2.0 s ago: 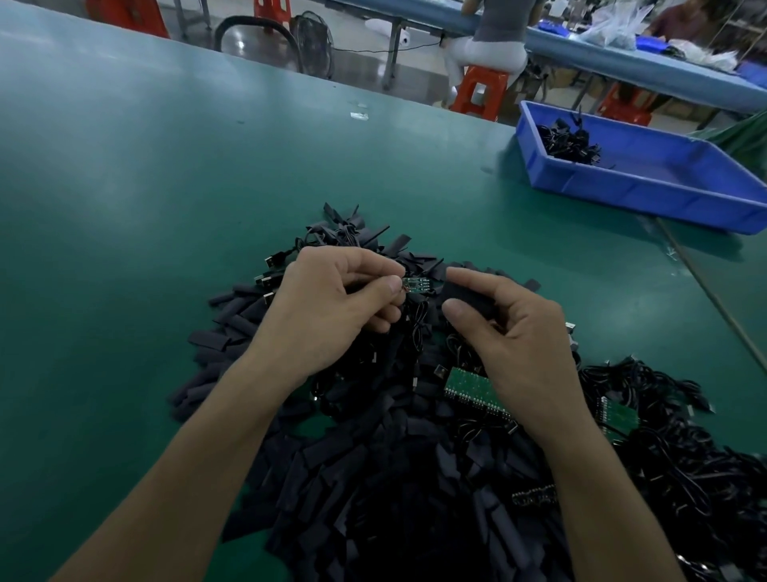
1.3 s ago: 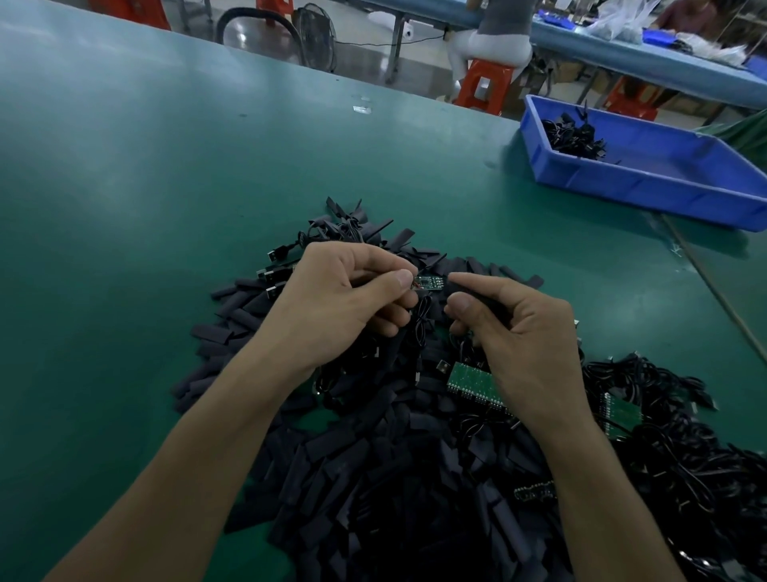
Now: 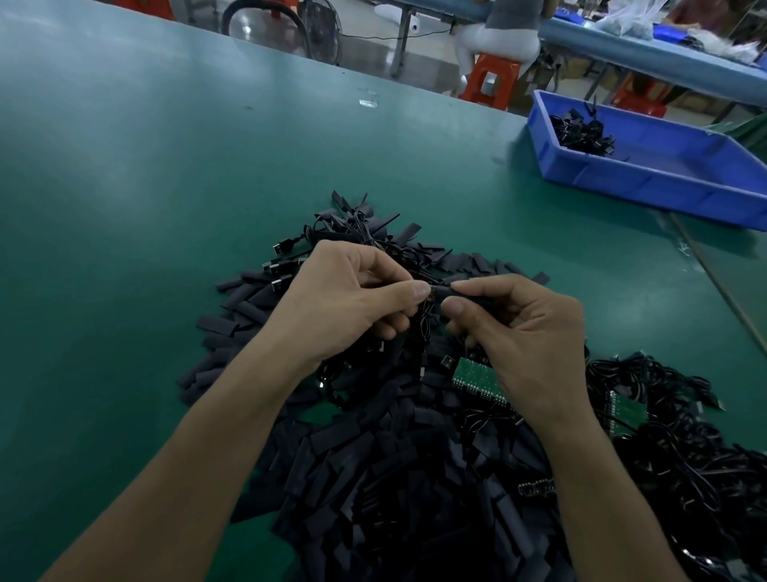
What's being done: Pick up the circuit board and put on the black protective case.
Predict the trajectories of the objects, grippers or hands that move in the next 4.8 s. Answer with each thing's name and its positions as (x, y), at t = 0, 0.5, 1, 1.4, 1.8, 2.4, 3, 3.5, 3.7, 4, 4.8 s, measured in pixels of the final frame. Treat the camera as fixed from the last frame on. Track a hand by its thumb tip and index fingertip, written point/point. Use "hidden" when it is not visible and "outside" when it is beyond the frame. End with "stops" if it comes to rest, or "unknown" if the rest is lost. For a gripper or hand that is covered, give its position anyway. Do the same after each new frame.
small green circuit board with cable: (430, 292) (428, 292) (430, 292) (431, 287) (437, 283) (426, 251) hidden hidden hidden hidden hidden
black protective sleeve: (459, 298) (456, 298) (459, 298) (458, 277) (464, 268) (440, 236) hidden hidden hidden hidden hidden
small green circuit board with cable: hidden hidden hidden hidden hidden hidden hidden hidden (505, 323) (499, 324) (406, 235)
green circuit board panel with cables: (481, 379) (481, 379) (481, 379) (481, 379) (481, 379) (481, 379) (517, 335) (532, 328) (537, 330) (529, 334) (503, 381)
left hand: (423, 289)/(410, 296) (418, 295)/(421, 298) (420, 294)/(424, 294) (423, 292)/(416, 289) (430, 288)/(421, 287) (419, 259)/(416, 255) (390, 217)/(397, 219) (525, 338)/(506, 320) (512, 335)/(495, 330) (506, 337)/(495, 337) (393, 228)/(425, 255)
right hand: (448, 301)/(454, 286) (442, 298)/(448, 285) (436, 299)/(444, 277) (459, 278)/(479, 260) (456, 272)/(484, 250) (457, 282)/(471, 247) (493, 329)/(494, 329) (509, 323)/(508, 330) (510, 330)/(508, 334) (508, 334)/(503, 340) (423, 394)/(444, 390)

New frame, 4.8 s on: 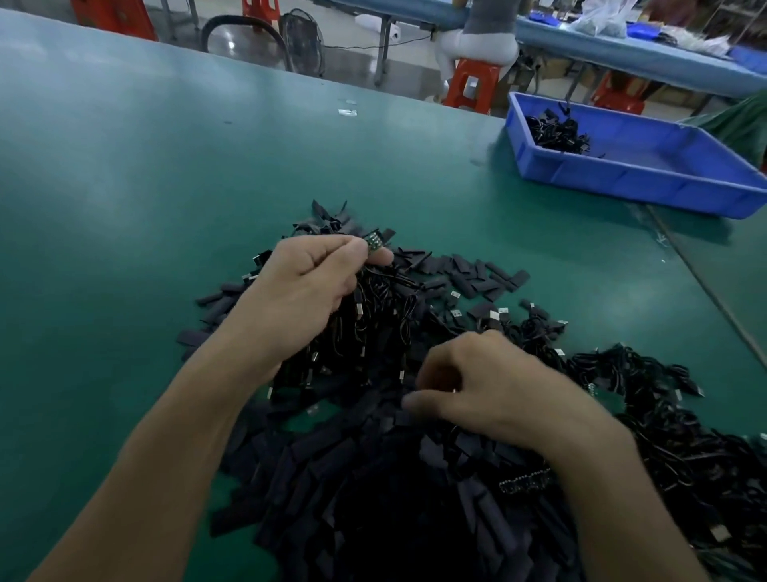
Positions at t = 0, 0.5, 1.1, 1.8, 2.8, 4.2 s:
small green circuit board with cable: (373, 241) (385, 252) (398, 279) (405, 290) (402, 297) (404, 310)
green circuit board panel with cables: (466, 374) (442, 408) stops
left hand: (360, 235)/(393, 260) (367, 256)/(364, 259) (372, 282)/(391, 271) (377, 290)/(397, 287) (375, 292)/(397, 296) (393, 316)/(389, 314)
right hand: (400, 397)/(422, 393) (344, 410)/(371, 388) (429, 314)/(416, 300) (427, 301)/(430, 282) (419, 311)/(424, 279) (417, 315)/(413, 296)

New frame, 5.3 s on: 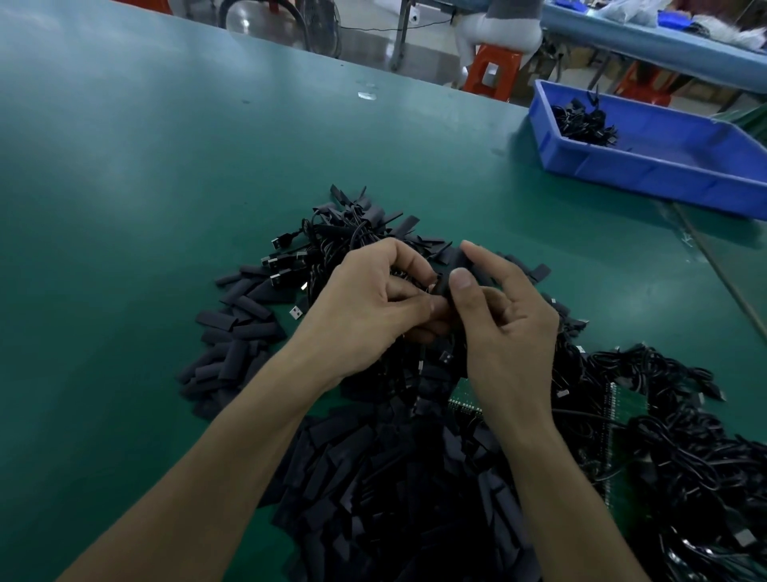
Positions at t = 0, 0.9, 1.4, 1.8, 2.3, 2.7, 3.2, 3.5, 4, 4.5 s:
black protective sleeve: (454, 269) (371, 193) hidden hidden hidden hidden hidden hidden hidden hidden
small green circuit board with cable: hidden hidden hidden (485, 321) (491, 320) (486, 297) (389, 187) (338, 170) (358, 194) (432, 230)
green circuit board panel with cables: (467, 400) (514, 367) (520, 331) (524, 328) (522, 328) (521, 325) (593, 282) (589, 278) hidden hidden
left hand: (440, 298)/(424, 284) (371, 189)/(365, 188) (450, 182)/(432, 198) (492, 330)/(472, 331) (498, 326)/(489, 333) (489, 304)/(484, 318) (387, 193)/(392, 198) (346, 179)/(348, 191) (362, 204)/(371, 218) (427, 235)/(430, 247)
right hand: (457, 272)/(467, 239) (466, 372)/(473, 366) (479, 326)/(477, 334) (496, 325)/(494, 331) (502, 325)/(493, 334) (518, 305)/(506, 315) (611, 260)/(601, 269) (599, 251)/(597, 263) (442, 375)/(452, 358) (462, 306)/(455, 312)

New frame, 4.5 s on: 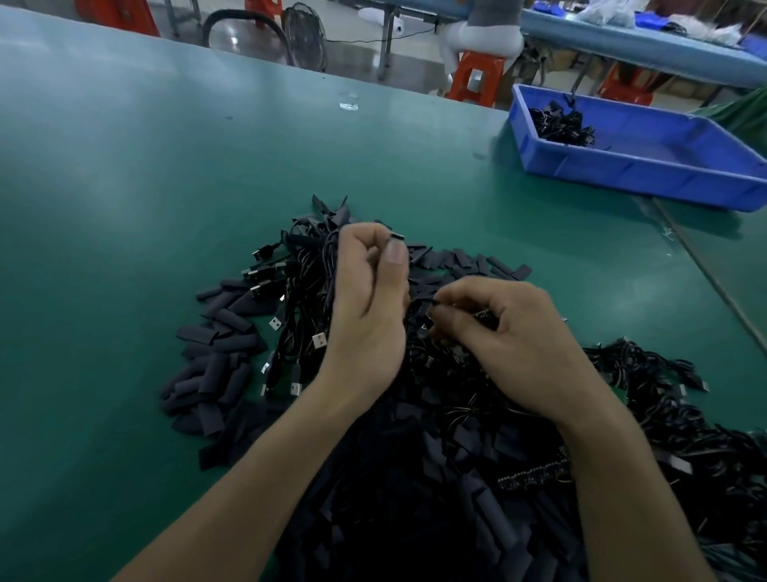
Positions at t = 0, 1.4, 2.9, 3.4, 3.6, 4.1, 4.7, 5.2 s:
small green circuit board with cable: (397, 238) (378, 219) (410, 277) (419, 281) (415, 284) (415, 288) (415, 285) (416, 280)
left hand: (392, 242)/(395, 254) (367, 238)/(366, 230) (390, 275)/(401, 264) (397, 280)/(409, 276) (395, 279)/(407, 275) (396, 279)/(412, 279) (395, 273)/(404, 277) (396, 273)/(405, 277)
right hand: (434, 310)/(427, 317) (356, 361)/(373, 341) (427, 289)/(438, 265) (436, 288)/(442, 272) (431, 296)/(440, 268) (433, 304)/(438, 275) (436, 304)/(436, 273) (429, 297)/(437, 271)

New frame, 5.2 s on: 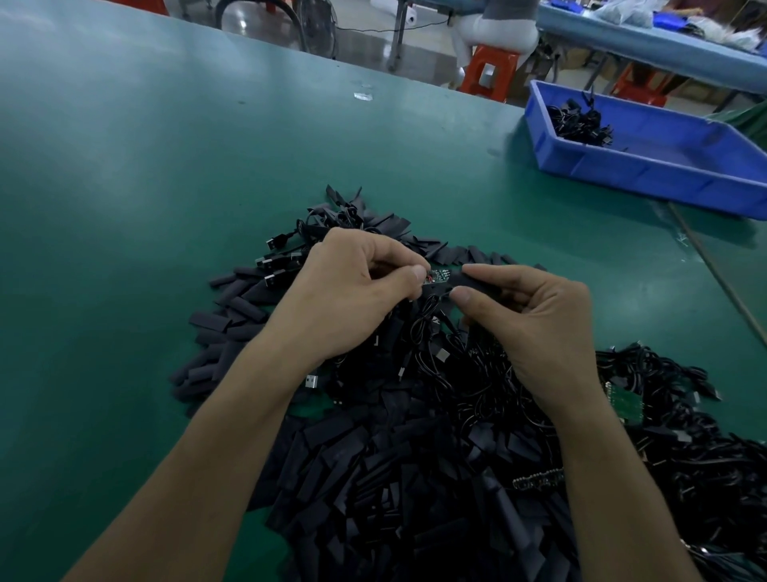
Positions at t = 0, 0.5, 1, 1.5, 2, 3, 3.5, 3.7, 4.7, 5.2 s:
small green circuit board with cable: (439, 276) (433, 289) (439, 290) (431, 282) (436, 281) (432, 273) (435, 261) (438, 257) hidden hidden
black protective sleeve: (477, 286) (469, 294) (476, 298) (461, 289) (471, 291) (461, 261) (462, 244) (463, 235) (363, 194) (393, 198)
green circuit board panel with cables: hidden hidden hidden hidden hidden (478, 327) hidden hidden (508, 310) (531, 287)
left hand: (419, 268)/(428, 272) (421, 277)/(436, 275) (425, 288)/(429, 277) (430, 291)/(427, 274) (425, 280)/(415, 301) (423, 275)/(423, 298) (433, 265)/(437, 284) (440, 262)/(447, 284) (389, 203)/(363, 199) (516, 274)/(486, 270)
right hand: (454, 293)/(461, 267) (452, 306)/(454, 275) (460, 310)/(461, 280) (443, 304)/(446, 274) (450, 297)/(456, 273) (466, 263)/(487, 241) (453, 249)/(484, 219) (452, 246)/(480, 211) (482, 310)/(494, 296) (510, 285)/(518, 276)

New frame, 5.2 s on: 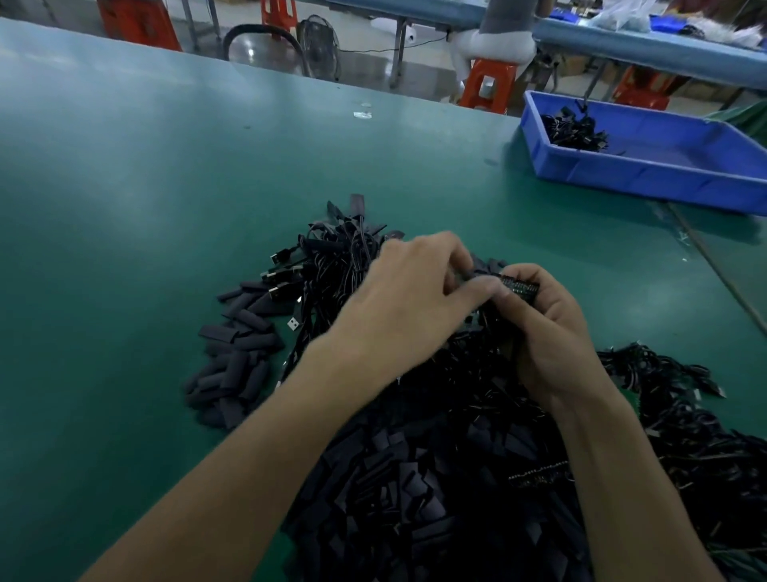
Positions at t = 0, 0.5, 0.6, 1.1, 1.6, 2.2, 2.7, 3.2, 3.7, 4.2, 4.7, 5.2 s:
small green circuit board with cable: hidden (475, 290) (479, 290) (337, 155) (399, 263) (411, 274) (404, 268) (408, 279) (417, 283) stops
black protective sleeve: hidden hidden hidden hidden hidden hidden (442, 296) (449, 286) (466, 296) (450, 294) (455, 289) (455, 296)
green circuit board panel with cables: (509, 289) (506, 297) (506, 298) (563, 309) (519, 357) (519, 357) hidden hidden hidden hidden hidden hidden
left hand: (499, 277)/(472, 275) (477, 299)/(470, 306) (478, 299)/(474, 308) (335, 169)/(352, 184) (382, 275)/(402, 247) (396, 283)/(394, 281) (383, 268)/(393, 272) (391, 277)/(395, 280) (397, 280)/(401, 284) (391, 275)/(399, 282) (393, 277)/(401, 282) (391, 273)/(404, 279)
right hand: (490, 288)/(501, 279) (484, 294)/(477, 287) (485, 295)/(473, 287) (546, 304)/(557, 288) (390, 373)/(375, 354) (364, 382)/(370, 373) (452, 297)/(435, 277) (434, 291)/(438, 266) (443, 286)/(442, 275) (427, 296)/(435, 269) (433, 289)/(440, 261) (431, 300)/(439, 272)

